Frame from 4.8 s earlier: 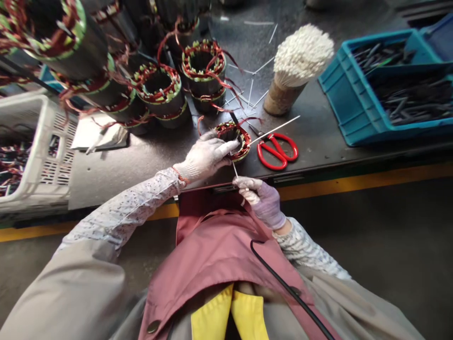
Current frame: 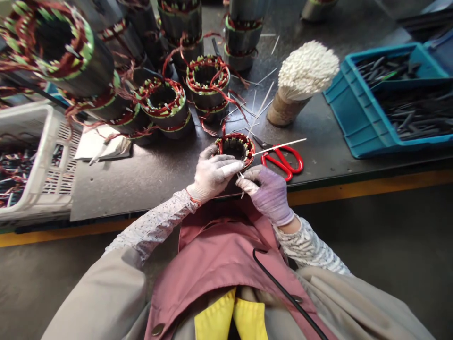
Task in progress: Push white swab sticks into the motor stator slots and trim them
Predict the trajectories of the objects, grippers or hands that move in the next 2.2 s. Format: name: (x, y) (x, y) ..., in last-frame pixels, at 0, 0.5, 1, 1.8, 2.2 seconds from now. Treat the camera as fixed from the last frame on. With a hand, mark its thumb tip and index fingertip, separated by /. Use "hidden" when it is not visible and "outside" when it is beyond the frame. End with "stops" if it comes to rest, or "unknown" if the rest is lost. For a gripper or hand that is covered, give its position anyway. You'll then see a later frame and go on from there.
wound motor stator: (235, 153) (235, 154) (236, 159) (231, 165) (233, 163)
red-handled scissors: (279, 160) (279, 160) (279, 160) (269, 196) (278, 189)
white swab stick: (241, 178) (247, 189) hidden hidden hidden
left hand: (238, 170)/(244, 169) (238, 170)/(243, 162) (233, 183)/(238, 161) (232, 183)/(235, 170) (229, 184)/(235, 171)
right hand: (238, 176)/(241, 181) (250, 198)/(250, 200) unknown

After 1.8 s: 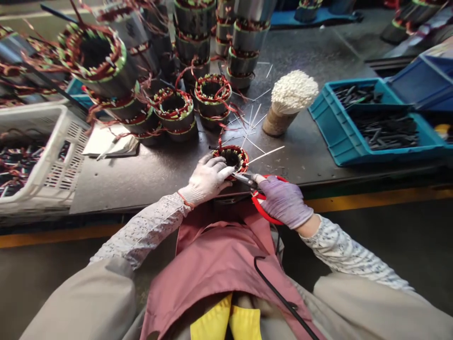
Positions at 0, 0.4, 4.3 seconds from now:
wound motor stator: (231, 162) (232, 162) (169, 83)
wound motor stator: (213, 95) (213, 95) (229, 161)
red-handled scissors: (263, 194) (271, 188) (285, 161)
left hand: (231, 181)/(234, 169) (227, 181)/(233, 170) (219, 164)/(230, 158)
right hand: (256, 192)/(254, 176) (268, 185)/(265, 171) (248, 225)/(246, 226)

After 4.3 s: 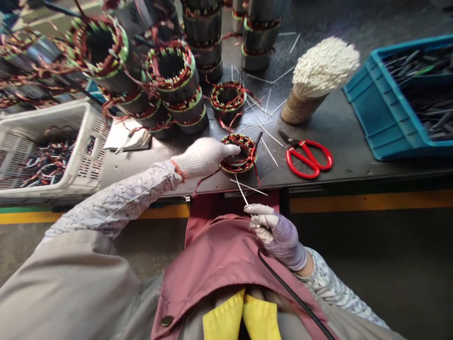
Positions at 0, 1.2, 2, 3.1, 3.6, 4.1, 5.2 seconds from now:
wound motor stator: (238, 156) (240, 152) (241, 157) (247, 154) (246, 148) (243, 150) (247, 151)
white swab stick: (241, 190) (246, 181) (247, 173) (245, 174) (263, 184) (298, 149) (298, 149)
left hand: (226, 159)/(239, 152) (236, 171)/(245, 147) (245, 165)/(249, 164) (244, 175)/(251, 156) (230, 174)/(235, 157) (224, 161)/(226, 166) (240, 167)/(252, 165)
right hand: (255, 224)/(252, 226) (253, 207)/(251, 206) (248, 176)/(249, 178) (255, 186)/(256, 199) (252, 170)/(252, 154) (247, 166)/(242, 160) (288, 186)/(278, 181)

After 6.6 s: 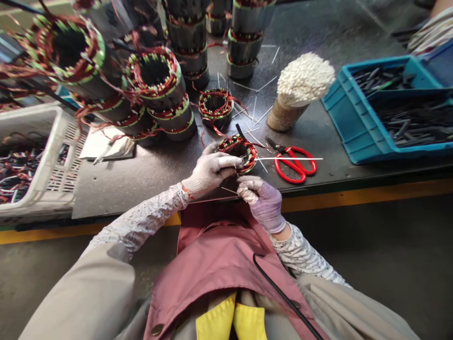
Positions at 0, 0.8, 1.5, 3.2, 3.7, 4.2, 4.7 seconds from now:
white swab stick: (241, 181) (247, 172) (263, 113) stops
white swab stick: hidden hidden hidden (258, 175) (240, 188) (240, 186) (245, 190)
left hand: (236, 169)/(242, 164) (238, 171)/(245, 170) (219, 165)/(234, 167) (232, 172)/(239, 163) stops
right hand: (241, 187)/(240, 185) (235, 172)/(240, 172) (304, 92)/(317, 81) (269, 213)/(268, 209) (255, 219)/(250, 216) (254, 214)/(249, 211) (259, 217)/(254, 212)

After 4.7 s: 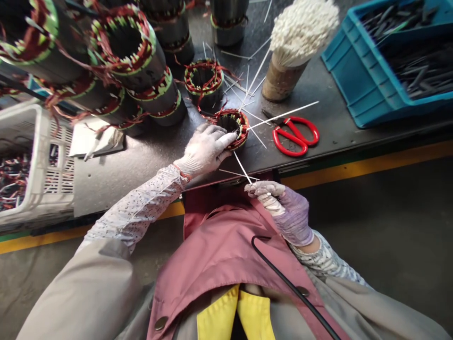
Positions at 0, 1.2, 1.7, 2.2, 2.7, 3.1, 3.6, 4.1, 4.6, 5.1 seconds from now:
wound motor stator: (230, 129) (228, 127) (227, 125) (226, 126) (225, 125) (226, 124) (228, 128) (225, 130) (224, 138) (224, 138)
red-handled scissors: (291, 133) (291, 133) (291, 133) (291, 133) (291, 133) (291, 133) (291, 133) (291, 133) (290, 145) (267, 169)
white swab stick: (242, 167) (235, 132) (236, 148) (235, 151) (235, 147) (235, 145) (241, 159) (249, 123) (239, 128) (233, 131)
left hand: (231, 152)/(236, 135) (226, 146)/(228, 121) (229, 146)/(236, 145) (229, 147)/(236, 147) (229, 146)/(235, 144) (229, 146)/(235, 145) (230, 145)/(236, 137) (226, 157)/(230, 141) (224, 159)/(225, 137) (226, 156)/(229, 147)
right hand: (260, 193)/(254, 189) (235, 159)/(230, 158) (234, 152)/(236, 155) (235, 155)/(236, 159) (235, 157)/(237, 158) (234, 149)/(235, 151) (244, 162)/(252, 166) (298, 54)/(275, 64) (283, 148)/(283, 136) (259, 165)/(256, 148)

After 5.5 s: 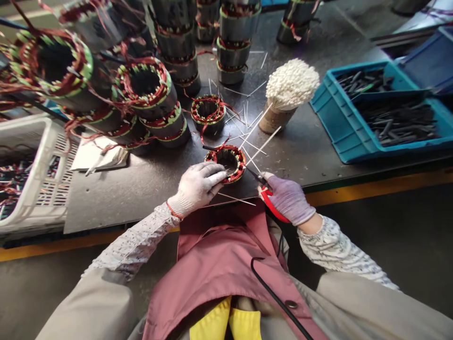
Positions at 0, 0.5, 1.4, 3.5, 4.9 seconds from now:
wound motor stator: (225, 165) (222, 164) (119, 20) (132, 59) (132, 59)
wound motor stator: (208, 116) (208, 116) (208, 116) (223, 160) (230, 158)
red-handled scissors: (269, 194) (268, 176) (274, 174) (280, 163) (280, 163)
white swab stick: hidden hidden hidden (260, 157) (243, 195)
left hand: (222, 184)/(226, 175) (235, 183)/(243, 160) (157, 77)/(152, 18) (216, 180)/(222, 168) (229, 177)/(234, 158)
right hand: (262, 188)/(260, 176) (258, 171)/(254, 158) (272, 170)/(272, 157) (280, 183)/(267, 182) (260, 227)/(255, 222)

